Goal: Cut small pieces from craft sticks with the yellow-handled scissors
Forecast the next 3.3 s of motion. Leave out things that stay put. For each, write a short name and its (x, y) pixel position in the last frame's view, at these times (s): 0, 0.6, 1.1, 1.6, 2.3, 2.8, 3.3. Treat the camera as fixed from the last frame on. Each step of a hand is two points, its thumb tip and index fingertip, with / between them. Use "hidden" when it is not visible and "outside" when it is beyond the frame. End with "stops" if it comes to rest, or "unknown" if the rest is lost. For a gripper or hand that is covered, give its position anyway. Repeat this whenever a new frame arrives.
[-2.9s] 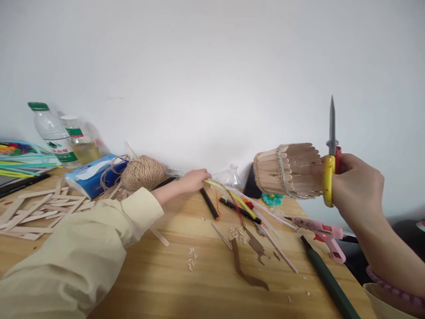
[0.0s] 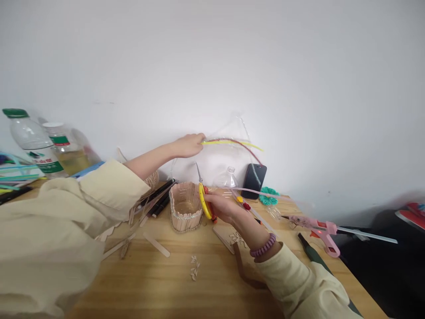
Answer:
scissors with yellow and red handles: hidden hidden (272, 206) (283, 243) (350, 243) (342, 243) (327, 239)
bunch of yellow, red and silver pipe cleaners: (232, 142) (240, 158) (251, 180) (277, 185) (286, 182) (287, 183) (278, 189)
left hand: (201, 147)/(204, 143) (205, 159)/(206, 154) (182, 209)/(192, 206) (219, 229)/(218, 234) (270, 213)/(273, 218) (266, 212)/(269, 211) (271, 213)/(275, 217)

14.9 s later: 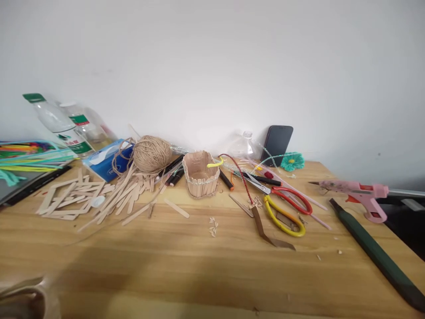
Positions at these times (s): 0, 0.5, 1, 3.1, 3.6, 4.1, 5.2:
scissors with yellow and red handles: (269, 192) (269, 192) (269, 192) (279, 231) (319, 199) (306, 194) (300, 291)
wooden craft stick: (240, 206) (240, 206) (240, 206) (234, 212) (231, 203) (218, 193) (245, 238)
curved brown cardboard strip: (264, 235) (264, 235) (267, 223) hidden hidden hidden hidden

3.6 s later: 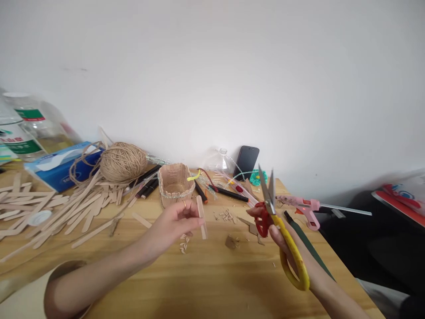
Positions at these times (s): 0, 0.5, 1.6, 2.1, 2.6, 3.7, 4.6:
scissors with yellow and red handles: (272, 213) (263, 208) (253, 299) (247, 315) outside (254, 318) outside
wooden craft stick: (201, 217) (190, 208) (209, 248) (221, 289) (224, 293) (227, 275) (224, 272)
left hand: (205, 220)/(199, 221) (199, 212)/(192, 211) (209, 257)/(207, 252) (226, 297)/(219, 314) (229, 310)/outside (228, 283)/(231, 300) (227, 282)/(230, 302)
right hand: (268, 222)/(256, 213) (255, 216)/(251, 229) outside outside outside outside outside

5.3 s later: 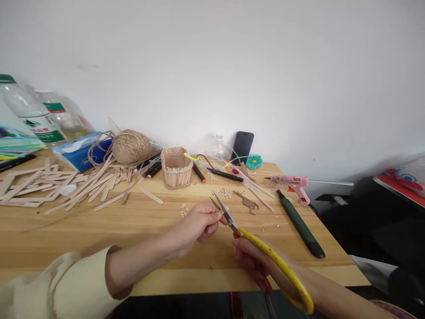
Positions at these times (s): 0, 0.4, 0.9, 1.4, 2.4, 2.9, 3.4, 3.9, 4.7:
scissors with yellow and red handles: (236, 229) (230, 223) (265, 222) (277, 224) (248, 185) (237, 185) (234, 187) (241, 182) (226, 200)
wooden craft stick: (222, 212) (218, 211) (209, 198) (212, 197) (220, 196) (215, 202) (215, 208) (209, 200) (210, 205)
left hand: (226, 212)/(225, 224) (225, 208)/(221, 218) (215, 202)/(213, 205) (213, 177)/(211, 171) (220, 197)/(218, 199) (215, 204)/(215, 201) (216, 212)/(214, 210) (212, 203)/(209, 198) (208, 213)/(208, 208)
right hand: (233, 238)/(245, 260) (230, 232)/(239, 249) (263, 225)/(265, 252) (276, 226)/(272, 251) (222, 198)/(229, 196) (213, 203)/(219, 202) (215, 212)/(219, 208) (229, 192)/(235, 192) (213, 207)/(218, 203)

